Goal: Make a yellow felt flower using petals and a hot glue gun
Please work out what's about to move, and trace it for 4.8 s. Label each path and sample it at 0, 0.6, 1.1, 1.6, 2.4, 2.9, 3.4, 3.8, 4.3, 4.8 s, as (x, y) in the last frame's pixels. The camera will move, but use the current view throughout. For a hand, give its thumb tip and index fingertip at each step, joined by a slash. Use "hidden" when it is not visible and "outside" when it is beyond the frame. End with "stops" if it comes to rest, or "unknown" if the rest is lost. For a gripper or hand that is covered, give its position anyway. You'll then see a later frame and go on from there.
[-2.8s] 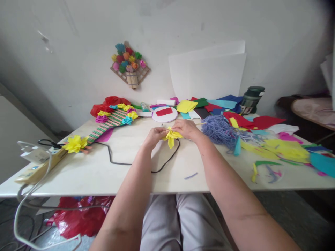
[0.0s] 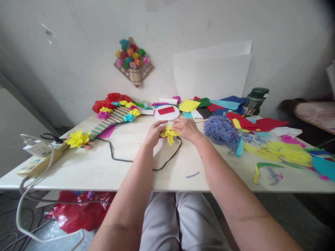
thin wooden stick: (187, 124) (189, 124) (189, 124) (189, 124) (187, 123) (186, 123) (186, 124) (187, 124) (186, 125) (181, 118)
left hand: (167, 128)/(168, 123) (168, 129)/(168, 130) (172, 128)/(171, 130) (173, 128)/(171, 128) (170, 129)/(171, 128) (167, 131)/(170, 127) (168, 130)/(171, 127) (170, 127)/(171, 129) (170, 127)/(170, 130) (164, 122)/(164, 128)
right hand: (172, 128)/(172, 130) (172, 128)/(172, 130) (175, 127)/(172, 127) (174, 128)/(172, 127) (174, 127)/(173, 128) (174, 126)/(172, 127) (174, 127)/(172, 128) (173, 127)/(171, 127) (173, 127)/(172, 128) (176, 120)/(176, 122)

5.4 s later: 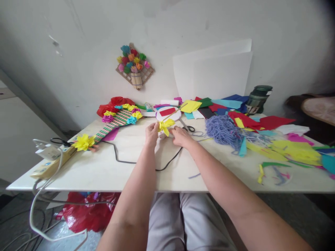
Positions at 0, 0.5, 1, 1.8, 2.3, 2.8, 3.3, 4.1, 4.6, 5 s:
yellow felt flower: (166, 126) (163, 124) (162, 124) (163, 127) (163, 128) (163, 128) (163, 128) (152, 122) (156, 122) (163, 124)
thin wooden stick: (173, 114) (167, 112) (168, 112) (173, 115) (173, 115) (173, 114) (173, 114) (155, 108) (160, 107) (167, 113)
white hot glue gun: (172, 131) (175, 130) (177, 127) (183, 122) (180, 121) (180, 121) (180, 121) (183, 117) (171, 129) (171, 131)
left hand: (159, 121)/(161, 125) (156, 120)/(158, 124) (155, 121)/(158, 124) (158, 122)/(160, 124) (159, 121)/(161, 125) (159, 122)/(161, 125) (160, 121)/(161, 124) (145, 121)/(148, 123) (149, 120)/(151, 122) (156, 120)/(158, 122)
right hand: (174, 138)/(169, 131) (178, 134)/(176, 129) unknown

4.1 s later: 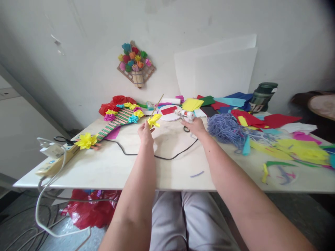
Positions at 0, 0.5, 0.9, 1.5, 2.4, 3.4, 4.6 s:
yellow felt flower: (154, 121) (157, 121) (164, 122) (172, 129) (173, 132) (173, 132) (170, 128)
thin wooden stick: (157, 107) (161, 105) (169, 112) (181, 121) (189, 124) (191, 123) (193, 123)
white hot glue gun: (185, 115) (172, 127) (173, 129) (177, 134) stops
left hand: (147, 120)/(150, 122) (150, 118)/(153, 120) (157, 119)/(159, 120) (169, 123)/(170, 126) (171, 127)/(173, 128) (170, 129)/(172, 127) (165, 127)/(166, 123)
right hand: (181, 121)/(184, 122) (176, 133)/(175, 126) (174, 133)/(175, 131) (176, 124)/(173, 120) (176, 127)/(174, 128) (176, 126)/(174, 127) (179, 123)/(178, 123)

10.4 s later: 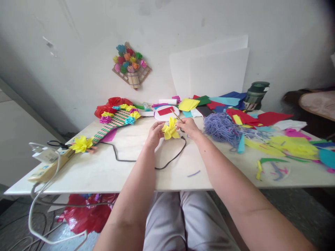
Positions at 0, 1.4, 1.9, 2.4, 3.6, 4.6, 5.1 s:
yellow felt flower: (171, 130) (168, 131) (168, 132) (168, 132) (169, 132) (171, 137) (170, 136)
thin wooden stick: (180, 120) (176, 122) (175, 122) (175, 123) (176, 123) stops
left hand: (164, 125)/(165, 123) (165, 127)/(166, 128) (166, 127)/(167, 127) (166, 127)/(167, 127) (167, 128)/(166, 120) (171, 131)/(171, 124) (170, 131)/(170, 125)
right hand: (176, 124)/(177, 127) (173, 127)/(174, 123) (171, 127)/(170, 124) (172, 126)/(171, 126) (172, 126)/(172, 128) (175, 130)/(172, 129) (172, 130)/(177, 131)

